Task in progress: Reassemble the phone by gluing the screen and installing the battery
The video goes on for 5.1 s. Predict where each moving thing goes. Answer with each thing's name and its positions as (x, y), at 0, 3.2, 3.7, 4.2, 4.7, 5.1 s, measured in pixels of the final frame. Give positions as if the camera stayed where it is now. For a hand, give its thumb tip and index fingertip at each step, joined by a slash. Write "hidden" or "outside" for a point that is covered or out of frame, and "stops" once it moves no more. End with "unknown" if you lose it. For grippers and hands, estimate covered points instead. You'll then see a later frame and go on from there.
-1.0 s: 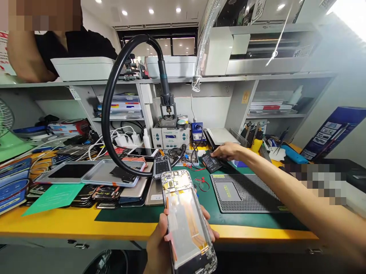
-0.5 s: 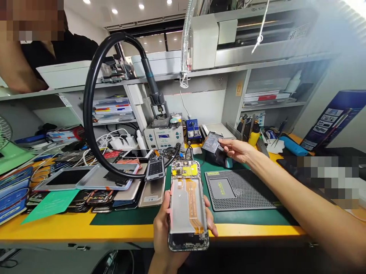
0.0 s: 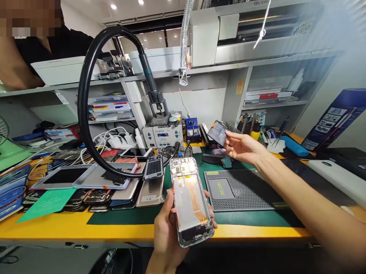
opened smartphone chassis: (190, 202) hidden (190, 213) (194, 216) (195, 217) (195, 219)
black Huawei phone battery: (219, 133) (237, 185) (204, 216) (198, 219) (199, 221) (199, 224)
right hand: (225, 131)/(221, 133) (241, 193)/(253, 188) (211, 215)/(212, 224) (204, 222)/(199, 222) (208, 227)/(205, 234) (210, 218)/(210, 236)

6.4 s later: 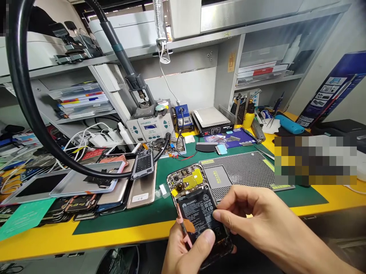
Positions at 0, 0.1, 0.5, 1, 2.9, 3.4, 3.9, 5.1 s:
opened smartphone chassis: (198, 215) (198, 215) (197, 207) (202, 208) (209, 211) (211, 210) (208, 207) (211, 210)
black Huawei phone battery: (201, 221) (202, 221) (199, 210) (204, 211) (212, 218) (213, 218) (210, 214) (213, 214)
left hand: (210, 230)/(203, 215) (210, 229)/(203, 214) (211, 215)/(208, 200) (214, 217)/(214, 205) unknown
right hand: (210, 214)/(220, 222) (210, 214)/(224, 220) (210, 209)/(214, 203) (205, 205)/(214, 207) (209, 192)/(207, 209) (209, 192)/(210, 209) (205, 192)/(202, 207) (209, 210)/(204, 206)

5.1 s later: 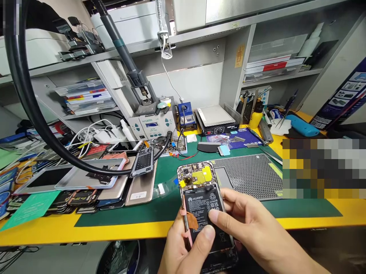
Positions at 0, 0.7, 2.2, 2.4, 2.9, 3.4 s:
opened smartphone chassis: (206, 215) (204, 207) (202, 201) (202, 201) (206, 208) (204, 206)
black Huawei phone battery: (208, 219) (206, 212) (202, 205) (203, 205) (206, 212) (205, 210)
right hand: (204, 215)/(199, 210) (205, 202)/(209, 207) (222, 193)/(203, 196) (217, 201)/(203, 195) (213, 206)/(211, 205) (216, 191)/(212, 211)

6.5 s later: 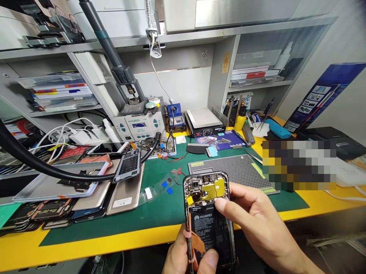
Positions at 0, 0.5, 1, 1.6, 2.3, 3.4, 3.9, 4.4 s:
opened smartphone chassis: (210, 226) (208, 220) (211, 225) (206, 233) (206, 232) (207, 227) (208, 222) (211, 223)
black Huawei phone battery: (211, 234) (210, 227) (213, 233) (209, 242) (209, 240) (210, 234) (211, 229) (213, 230)
right hand: (211, 195)/(201, 200) (205, 199)/(197, 189) (203, 206)/(195, 181) (199, 215)/(193, 191) (201, 216)/(194, 195) (201, 212)/(194, 191) (200, 208)/(194, 191) (207, 200)/(195, 188)

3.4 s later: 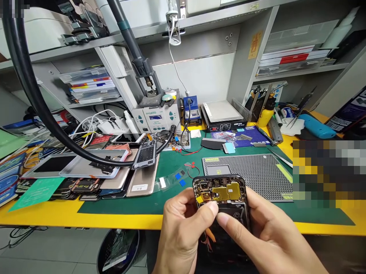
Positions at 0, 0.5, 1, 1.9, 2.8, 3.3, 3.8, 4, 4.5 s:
opened smartphone chassis: (222, 225) (223, 220) (226, 222) (228, 211) (228, 206) (228, 197) (231, 197) (232, 198) (227, 208)
black Huawei phone battery: (225, 233) (226, 228) (229, 229) (230, 217) (230, 211) (228, 201) (232, 202) (233, 203) (229, 214)
left hand: (219, 200)/(219, 189) (218, 194)/(218, 181) (221, 193)/(219, 181) (216, 198)/(221, 196) (219, 204)/(221, 196) (213, 204)/(219, 205) (221, 210)/(218, 209) (219, 205)/(217, 217) (212, 188)/(202, 216)
right hand: (217, 209)/(209, 187) (215, 204)/(209, 187) (223, 198)/(211, 183) (223, 180)/(213, 175) (218, 179)/(215, 180) (221, 174)/(216, 171) (225, 175)/(218, 163) (227, 175)/(222, 165) (225, 185)/(212, 165)

